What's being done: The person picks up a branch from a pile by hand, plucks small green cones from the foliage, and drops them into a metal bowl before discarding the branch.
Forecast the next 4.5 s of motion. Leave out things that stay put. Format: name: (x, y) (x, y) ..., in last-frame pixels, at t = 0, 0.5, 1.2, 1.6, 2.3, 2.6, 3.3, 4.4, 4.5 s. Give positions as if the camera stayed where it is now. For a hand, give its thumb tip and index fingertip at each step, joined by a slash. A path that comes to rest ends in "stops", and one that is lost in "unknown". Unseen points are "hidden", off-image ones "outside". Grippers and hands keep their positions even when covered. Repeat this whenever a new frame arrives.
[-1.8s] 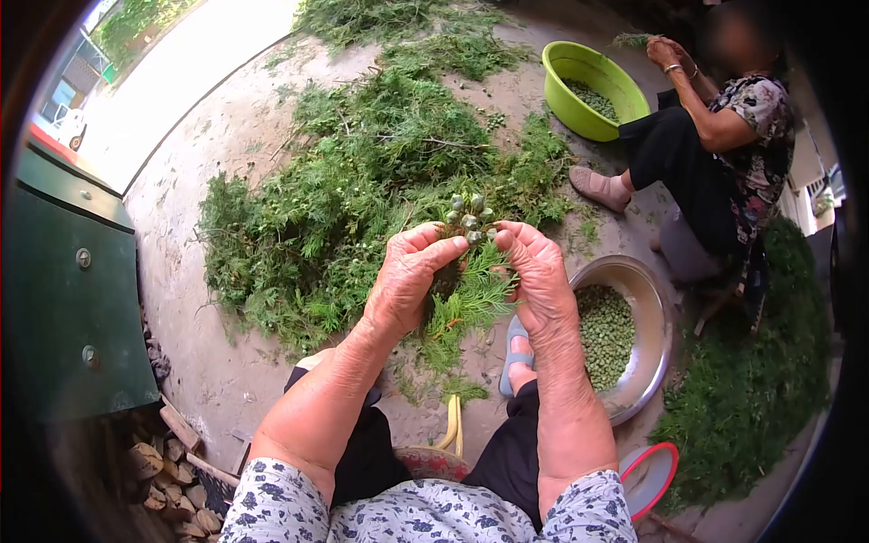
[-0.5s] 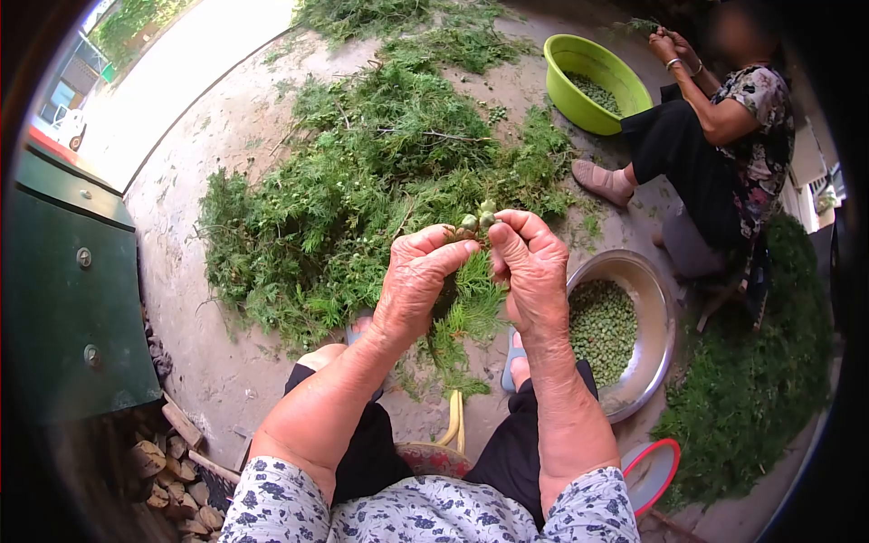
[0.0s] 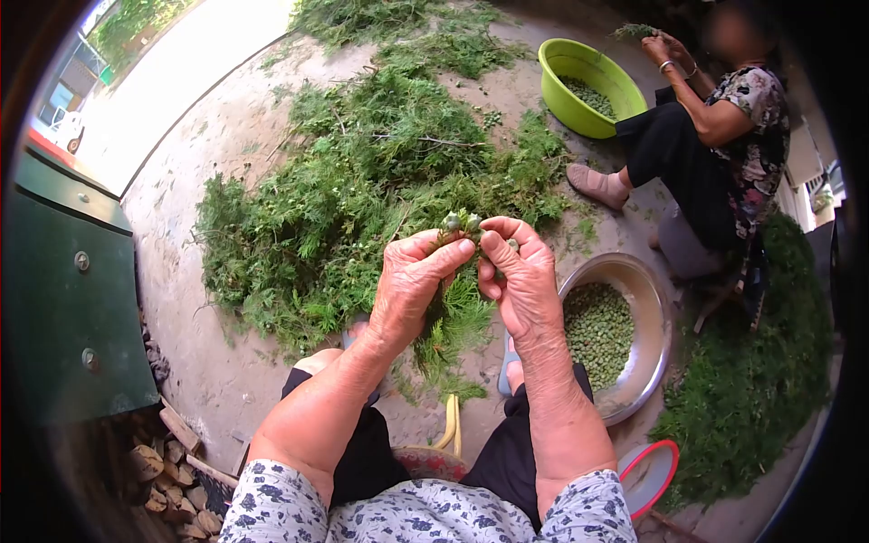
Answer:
green cypress sprig with cones: (455, 288) (442, 295) (442, 304) (442, 300) (421, 289) (402, 290) (396, 300) hidden hidden
handful of small green cones: (508, 252) (490, 251) (491, 277) (515, 250) (581, 251) (630, 313) hidden hidden hidden
left hand: (467, 247)/(469, 237) (472, 252)/(474, 256) (473, 254)/(473, 262) (465, 254)/(449, 271) (416, 212)/(422, 213) (377, 200)/(398, 205) (371, 203)/(398, 197) (213, 219)/(223, 216) (210, 220)/(221, 215)
right hand: (495, 232)/(490, 229) (506, 230)/(489, 236) (485, 239)/(478, 242) (496, 240)/(492, 235) (590, 230)/(584, 228) (642, 298)/(646, 299) (467, 322)/(456, 309) (401, 246)/(401, 244) (429, 273)/(429, 272)

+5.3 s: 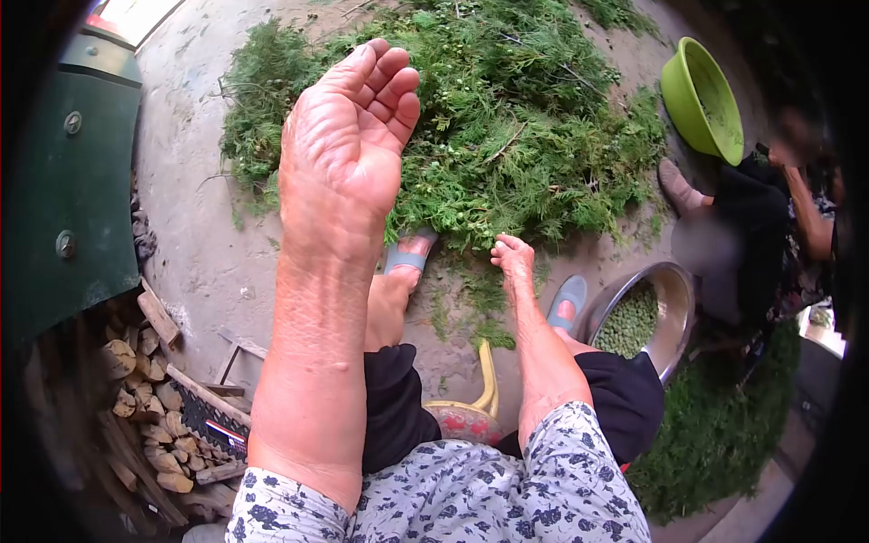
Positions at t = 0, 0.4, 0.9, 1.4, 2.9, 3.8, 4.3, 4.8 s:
tiny cypress twig with cone: (494, 240) (518, 251) (644, 262) (667, 256) hidden hidden hidden hidden
left hand: (360, 49)/(378, 49) (419, 50)/(434, 52) (629, 268)/(647, 234) (659, 269)/(652, 255) (617, 180)/(590, 162) (316, 56)/(332, 58) (325, 50)/(339, 52) (299, 54)/(311, 58)
right hand: (497, 242)/(499, 236) (518, 260)/(514, 254) (645, 292)/(644, 284) (667, 276)/(676, 249) (601, 302)/(600, 293) (506, 185)/(503, 181) (467, 223)/(462, 219) (455, 216)/(456, 207)

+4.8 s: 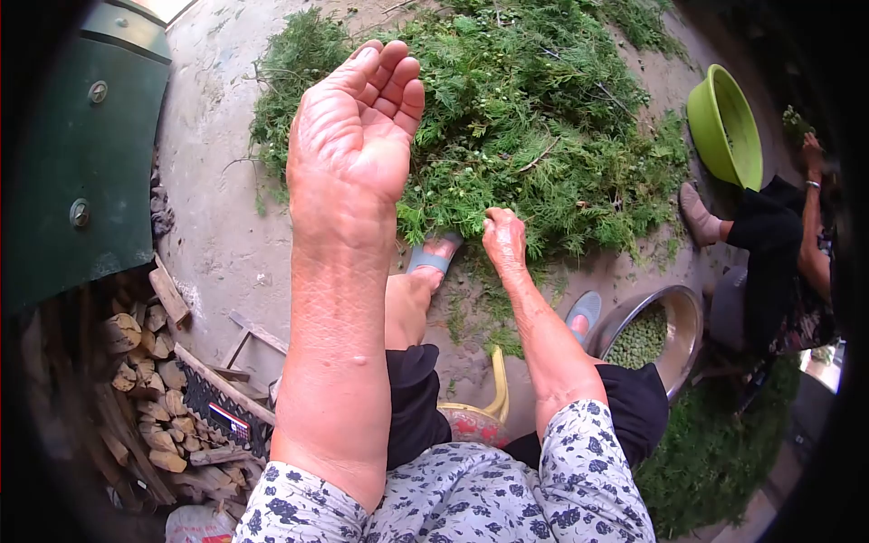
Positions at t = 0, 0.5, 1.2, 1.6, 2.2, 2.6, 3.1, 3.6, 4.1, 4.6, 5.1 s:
long feathery cypress branch: hidden (452, 209) (536, 206) (668, 217) (704, 267) (687, 270) (680, 217) (697, 248) (686, 293) (676, 332) (677, 332)
right hand: (485, 222)/(486, 213) (455, 221)/(459, 214) (595, 230)/(590, 221) (718, 262)/(709, 248) (767, 302)/(761, 281) (731, 302)/(722, 283) (701, 314)/(703, 292) (627, 347)/(628, 333) (751, 305)/(745, 284) (714, 302)/(715, 287) (720, 317)/(717, 304)

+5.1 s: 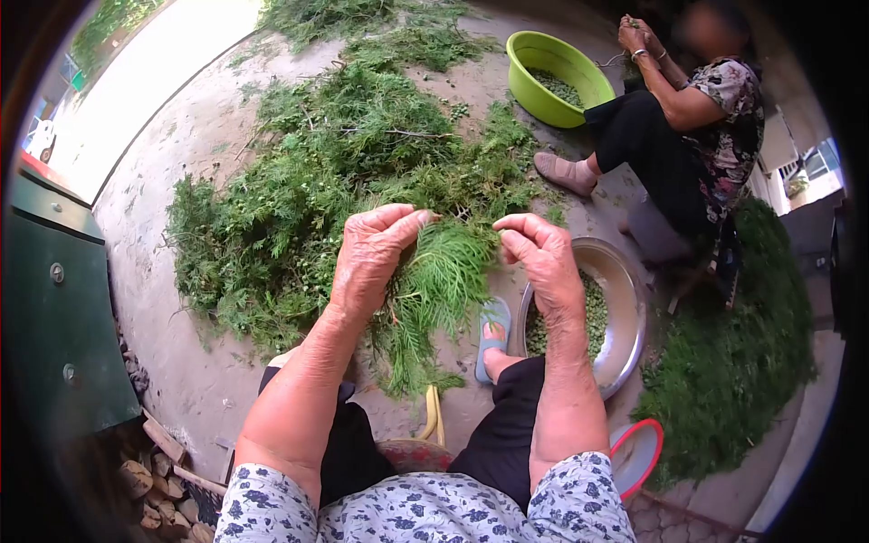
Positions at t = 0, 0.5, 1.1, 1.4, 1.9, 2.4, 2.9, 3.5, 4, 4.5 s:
long feathery cypress branch: (437, 278) (399, 244) (461, 223) (514, 202) (485, 191) (411, 197) (440, 193) (423, 201) (394, 237) (412, 255)
left hand: (422, 218)/(427, 225) (342, 194)/(350, 195) (358, 182)/(371, 185) (404, 212)/(410, 219) (450, 232)/(442, 204) (382, 192)/(385, 186) (345, 176)/(378, 170) (376, 195)/(371, 172) (379, 192)/(375, 188) (431, 227)/(433, 227)
right hand: (510, 236)/(502, 229) (491, 288)/(489, 248) (475, 242)/(472, 235) (540, 219)/(539, 205) (519, 240)/(506, 219) (479, 262)/(468, 263) (508, 245)/(493, 237) (472, 247)/(466, 231) (458, 252)/(458, 234) (487, 220)/(489, 208)

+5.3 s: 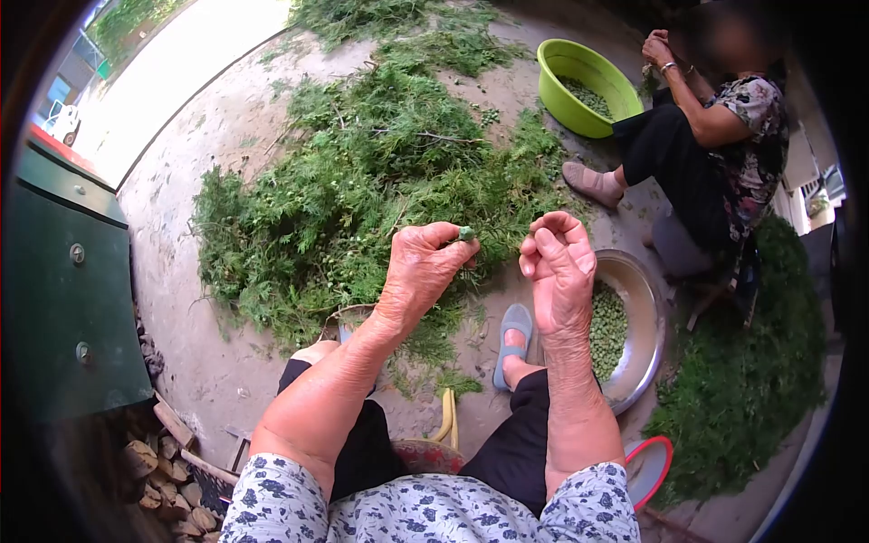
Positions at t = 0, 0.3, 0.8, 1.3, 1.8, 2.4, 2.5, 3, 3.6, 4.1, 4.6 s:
long feathery cypress branch: (428, 285) (423, 301) (443, 257) (428, 245) (415, 238) (476, 202) (479, 199) (430, 248) (402, 276) (386, 301) (297, 130)
left hand: (473, 244)/(471, 246) (483, 258)/(472, 257) (434, 199)/(434, 199) (376, 178)/(382, 184) (388, 184)/(396, 182) (288, 165)/(303, 160) (282, 169)/(295, 163) (257, 177)/(270, 172) (234, 183)/(245, 177) (217, 191)/(226, 186) (211, 201)/(218, 194)
right hand: (545, 230)/(549, 218) (483, 249)/(479, 238) (623, 262)/(623, 259) (558, 262)/(553, 258) (416, 304)/(409, 303) (513, 258)/(497, 253) (520, 256)/(501, 255) (483, 283)/(480, 281) (492, 307)/(478, 296) (475, 345)/(467, 337) (349, 122)/(359, 107)

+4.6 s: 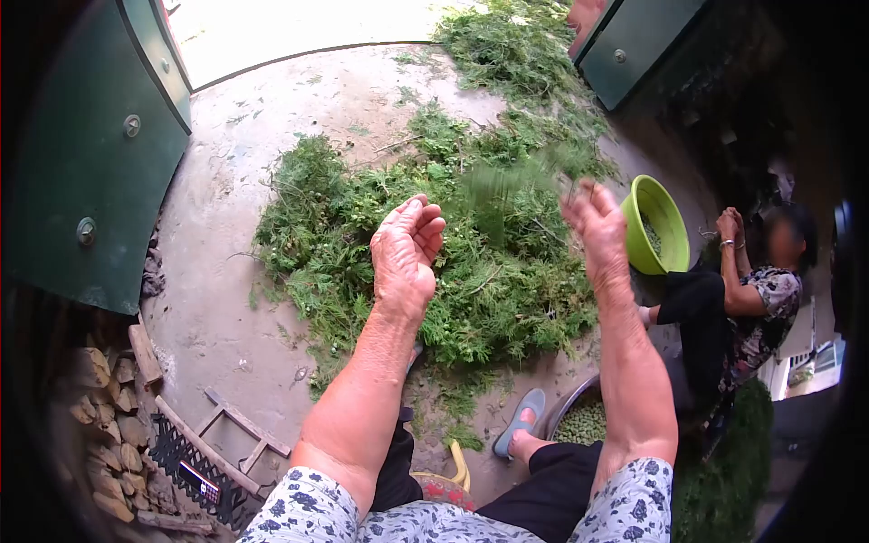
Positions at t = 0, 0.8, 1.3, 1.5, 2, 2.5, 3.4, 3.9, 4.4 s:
cypress branch with dense cone cluster: (484, 281) (484, 281) (484, 281) (480, 278) (551, 310) (534, 400) (498, 468) (492, 463) (491, 460)
left hand: (415, 203)/(420, 199) (391, 198)/(396, 200) (415, 204)/(421, 203) (423, 207)/(429, 205) (491, 259)/(494, 256) (549, 406)/(547, 389) (509, 484)/(506, 468) (507, 477)/(502, 465) (506, 477)/(503, 469)
right hand: (568, 220)/(572, 208) (480, 339)/(475, 337) (480, 284)/(473, 286) (493, 279)/(485, 280) (533, 367)/(523, 365) (499, 481)/(486, 474) (512, 482)/(524, 469) (521, 473)/(523, 463) (512, 473)/(515, 466)

